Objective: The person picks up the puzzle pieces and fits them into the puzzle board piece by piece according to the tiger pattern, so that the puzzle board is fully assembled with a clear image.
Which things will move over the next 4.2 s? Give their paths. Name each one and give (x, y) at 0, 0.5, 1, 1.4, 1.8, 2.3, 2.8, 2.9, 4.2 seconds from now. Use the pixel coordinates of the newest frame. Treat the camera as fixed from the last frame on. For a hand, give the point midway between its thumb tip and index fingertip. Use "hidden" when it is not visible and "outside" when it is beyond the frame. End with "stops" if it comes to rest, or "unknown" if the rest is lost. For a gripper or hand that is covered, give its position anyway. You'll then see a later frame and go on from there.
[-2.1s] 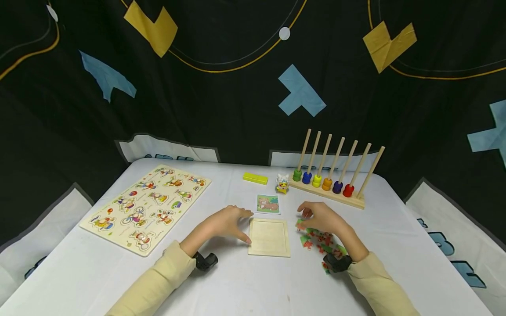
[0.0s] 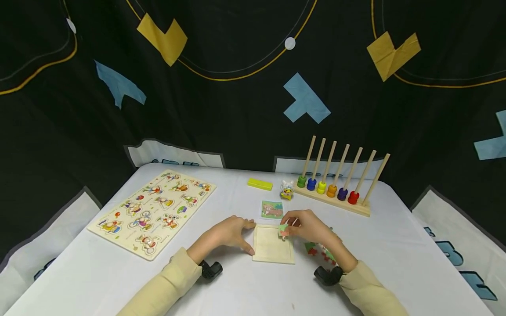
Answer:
green and orange corner puzzle piece: (283, 232) (268, 232) (262, 231) stops
right hand: (277, 227) (262, 226) (258, 227) (257, 229) (255, 232) (256, 233) (256, 231) (256, 231) (300, 229)

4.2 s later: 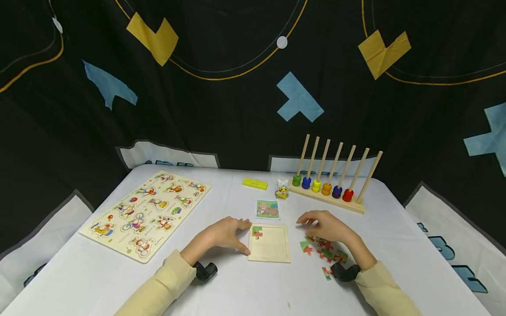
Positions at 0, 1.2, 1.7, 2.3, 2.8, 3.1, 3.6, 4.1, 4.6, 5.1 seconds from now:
green and orange edge puzzle piece: (311, 236) (312, 233) (301, 227) (287, 226) (273, 231) (270, 232) stops
right hand: (295, 228) (307, 229) (297, 223) (282, 223) (269, 225) (264, 226) (262, 227) (259, 229) stops

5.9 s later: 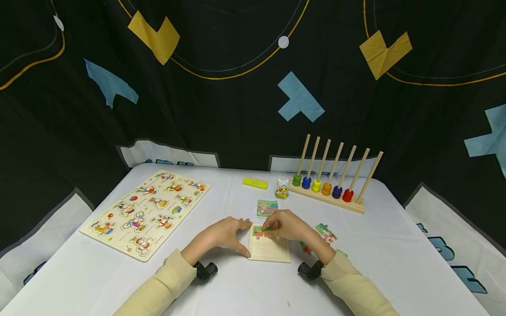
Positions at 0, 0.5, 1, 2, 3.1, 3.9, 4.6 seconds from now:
right hand: (259, 232) (258, 232) (261, 232) (262, 231) (310, 221) (306, 227) (306, 226)

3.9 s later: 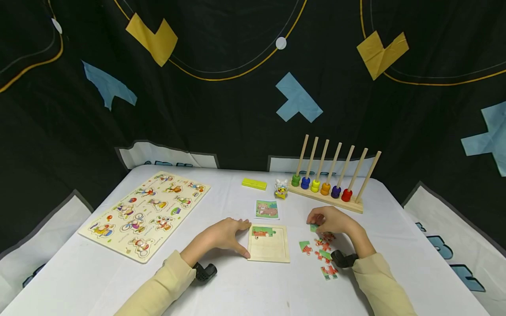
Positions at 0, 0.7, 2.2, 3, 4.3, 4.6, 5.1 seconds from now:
green and teal corner puzzle piece: (315, 227) (312, 226) (304, 228) (304, 228) (282, 229) (279, 230) (278, 230)
right hand: (305, 227) (305, 226) (298, 227) (299, 226) (277, 223) (273, 226) (271, 228)

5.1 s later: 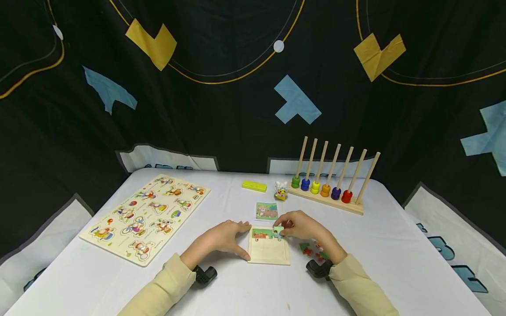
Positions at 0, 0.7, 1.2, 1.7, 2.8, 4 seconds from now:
right hand: (271, 229) (270, 231) (270, 233) (270, 234) (286, 227) (320, 239)

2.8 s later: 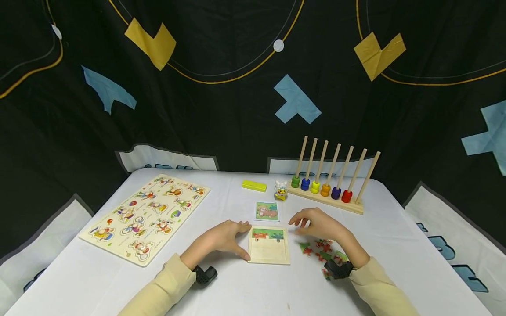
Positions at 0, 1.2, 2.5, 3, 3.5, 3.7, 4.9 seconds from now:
mostly orange puzzle piece: hidden (329, 239) (325, 234) (314, 227) (290, 231) (281, 232) (259, 238)
right hand: (286, 227) (320, 238) (317, 235) (307, 229) (282, 231) (274, 232) (250, 237)

